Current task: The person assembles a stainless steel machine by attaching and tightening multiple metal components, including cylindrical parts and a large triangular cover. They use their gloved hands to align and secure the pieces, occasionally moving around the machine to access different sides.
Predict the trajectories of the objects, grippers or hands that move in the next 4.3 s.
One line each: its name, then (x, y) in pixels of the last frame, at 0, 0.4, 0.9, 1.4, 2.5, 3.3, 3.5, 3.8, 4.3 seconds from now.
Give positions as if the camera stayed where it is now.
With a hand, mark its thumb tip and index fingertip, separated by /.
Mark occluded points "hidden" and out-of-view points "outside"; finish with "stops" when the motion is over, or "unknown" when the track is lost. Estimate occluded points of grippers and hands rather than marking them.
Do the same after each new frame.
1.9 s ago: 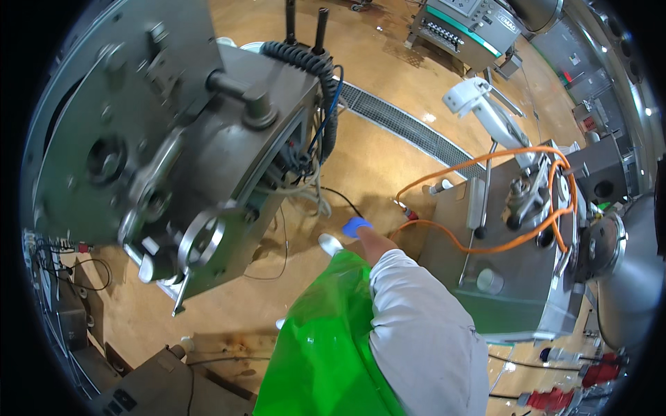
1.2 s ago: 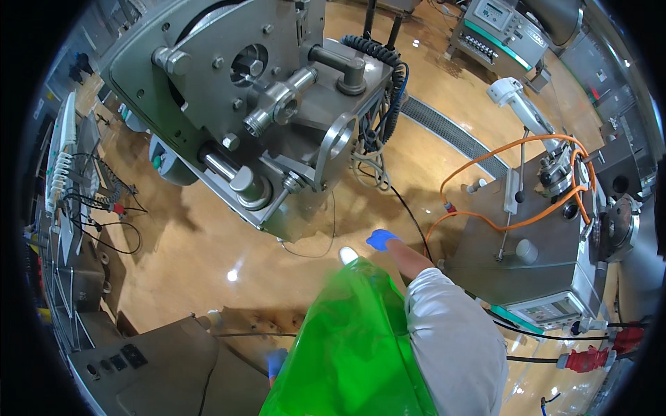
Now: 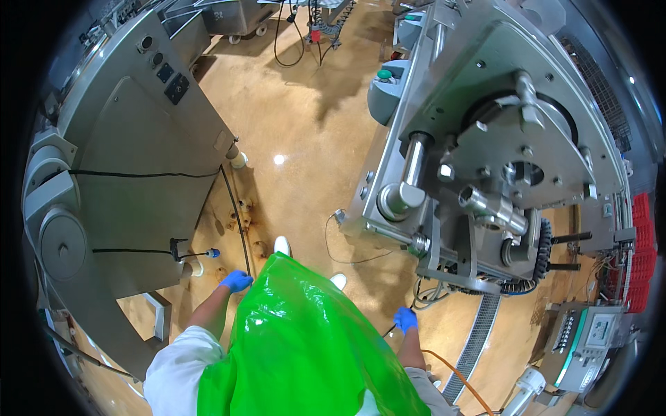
white-handled machine lever: hidden hidden (146, 62) (146, 62) (146, 62) (144, 73) (146, 73) (156, 93) (155, 95)
left hand: (251, 280)/(247, 283) (245, 247)/(241, 253) (272, 126)/(271, 132) (237, 107)/(236, 114) (191, 73)/(190, 80) (164, 68)/(164, 68) (169, 68)/(168, 69) (180, 90)/(179, 95) (181, 91)/(182, 98)
right hand: (399, 309)/(399, 312) (387, 279)/(384, 282) (341, 224)/(338, 227) (339, 130)/(336, 133) (257, 41)/(258, 45) (235, 30)/(239, 33) (238, 32)/(241, 35) (243, 41)/(246, 44) (243, 22)/(245, 25)

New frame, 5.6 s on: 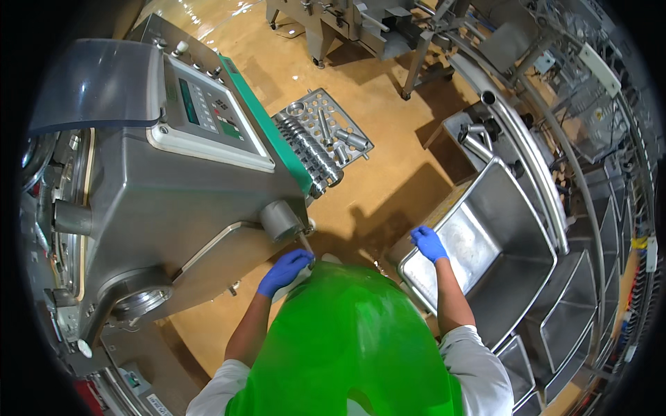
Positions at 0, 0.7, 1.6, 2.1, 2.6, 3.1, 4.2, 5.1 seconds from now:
white-handled machine lever: (295, 280) (280, 295) (280, 295) (280, 295) (280, 295) (280, 295) (280, 295) hidden
long narrow steel tube: (325, 127) (325, 127) (320, 128) (335, 136) (299, 126) hidden (274, 358) (193, 383)
steel ring nut: (297, 108) (297, 108) (297, 108) (297, 108) hidden hidden (292, 341) (231, 398)
short steel sleeve: (341, 153) (341, 153) (332, 186) (346, 210) (348, 217) (328, 231) (299, 366) hidden
left hand: (308, 261)/(313, 260) (332, 235)/(334, 232) (316, 149)/(328, 153) (340, 173)/(339, 177) (351, 183)/(353, 186) (305, 217)/(314, 212) (276, 391)/(278, 386) (212, 408)/(216, 407)
right hand: (413, 232)/(413, 236) (338, 159)/(348, 156) (329, 137)/(318, 135) (336, 124)/(331, 123) (303, 133)/(302, 128) (327, 107)/(327, 112) (285, 380)/(279, 373) (187, 387)/(188, 382)

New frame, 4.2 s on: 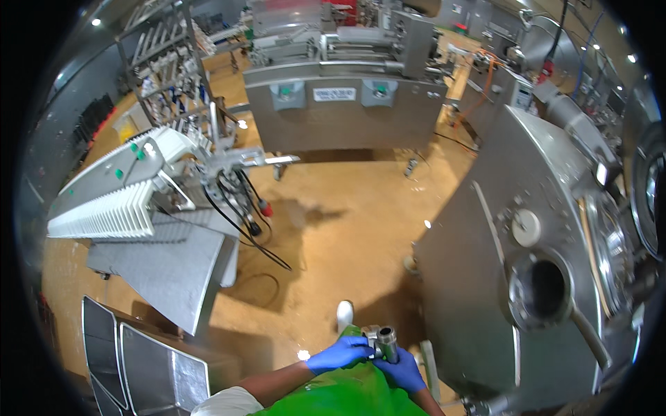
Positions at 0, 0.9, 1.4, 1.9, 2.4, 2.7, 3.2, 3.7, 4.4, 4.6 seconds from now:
long narrow steel tube: (389, 346) (367, 178) (437, 171) (466, 112) (467, 86) (459, 80) (455, 75) (446, 69) stops
steel ring nut: (371, 341) (324, 204) (374, 151) (427, 118) (443, 96) (433, 86) (434, 81) (434, 87) (438, 85) (439, 84)
short steel sleeve: (359, 354) hidden hidden hidden hidden hidden hidden (442, 81) stops
left hand: (372, 350)/(374, 353) (335, 181)/(332, 186) (388, 128)/(380, 129) (437, 85)/(433, 86) (455, 65)/(451, 65) (455, 63)/(450, 62) (455, 62)/(449, 60) (455, 65)/(448, 63) (443, 61)/(443, 65) (443, 60)/(442, 63)
right hand: (376, 362)/(380, 354) (374, 177)/(375, 179) (434, 163)/(438, 168) (468, 102)/(463, 106) (471, 83)/(467, 82) (468, 78)/(461, 74) (463, 73)/(456, 68) (455, 68)/(452, 64) (456, 62)/(452, 63) (456, 62)/(452, 64)

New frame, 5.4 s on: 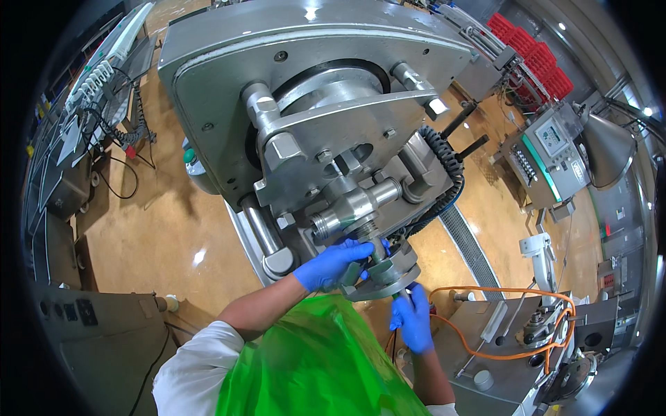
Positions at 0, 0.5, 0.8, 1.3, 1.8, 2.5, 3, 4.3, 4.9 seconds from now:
steel ring nut: (393, 265) (387, 253) (388, 254) (383, 259) (390, 256) (389, 255) (385, 255) (383, 261) (367, 250)
short steel sleeve: (352, 274) (351, 276) (352, 274) (345, 277) (351, 277) (352, 276) (348, 277) (342, 271) (329, 277)
left hand: (371, 247)/(385, 245) (364, 244)/(379, 251) (367, 241)/(381, 249) (362, 248)/(377, 248) (363, 243)/(380, 244) (369, 240)/(382, 249) (368, 245)/(376, 253) (364, 275)/(368, 264) (349, 257)/(356, 251)
right hand: (401, 294)/(399, 288) (412, 293)/(406, 294) (399, 298)/(411, 288) (414, 293)/(386, 305) (395, 302)/(411, 282) (396, 298)/(410, 283) (402, 294)/(399, 286) (400, 300)/(400, 291) (407, 294)/(412, 287)

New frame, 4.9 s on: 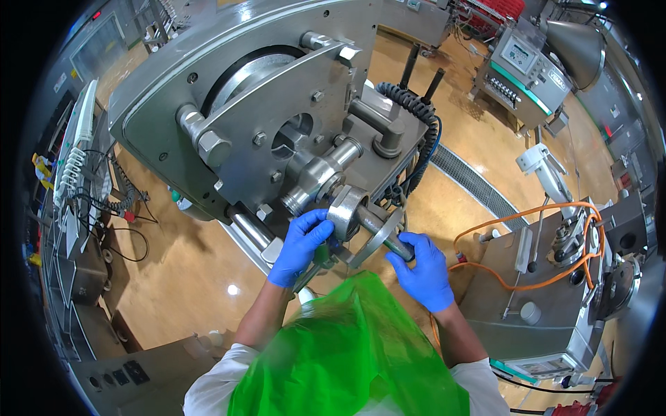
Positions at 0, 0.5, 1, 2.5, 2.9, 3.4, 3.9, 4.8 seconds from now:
long narrow steel tube: (380, 229) (374, 223) (375, 225) (376, 228) (395, 216) hidden hidden hidden
steel ring nut: (347, 212) (361, 217) (358, 218) (353, 215) (353, 215) hidden hidden hidden
short steel sleeve: (321, 251) (326, 243) (323, 250) (317, 261) (202, 318) (150, 305) hidden hidden
left hand: (331, 225)/(339, 218) (344, 230)/(349, 220) (340, 226)/(346, 220) (317, 237)/(317, 222) (174, 311)/(187, 302) (142, 304)/(143, 297) (177, 321)/(177, 321) (133, 322)/(141, 328)
right hand: (400, 242)/(406, 235) (395, 249)/(396, 242) (402, 247)/(393, 253) (385, 255)/(392, 233) (403, 280)/(401, 271) (222, 335)/(217, 325) (155, 259)/(160, 255) (78, 257)/(80, 253)

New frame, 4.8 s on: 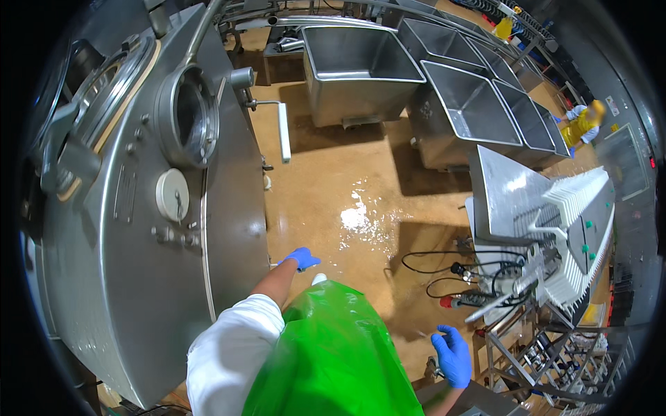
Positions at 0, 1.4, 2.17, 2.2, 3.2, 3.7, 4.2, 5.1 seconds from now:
short steel sleeve: hidden (288, 163) (281, 97) (280, 94) (251, 61) (257, 59) (272, 59) (276, 72)
wide stepped steel cylinder: hidden (234, 85) (234, 85) (234, 85) (232, 83) (248, 64) (261, 65) (261, 79)
left hand: (320, 264)/(307, 268) (285, 151)/(285, 158) (288, 89)/(281, 97) (287, 87)/(280, 94) (240, 63)/(249, 70) (245, 60)/(252, 76) (261, 61)/(266, 76) (262, 77)/(262, 87)
right hand: (433, 339)/(438, 331) (299, 52)/(297, 56) (253, 39)/(250, 45) (253, 40)/(250, 46) (239, 78)/(236, 84) (221, 75)/(221, 82) (219, 110)/(216, 114) (251, 103)/(247, 107)

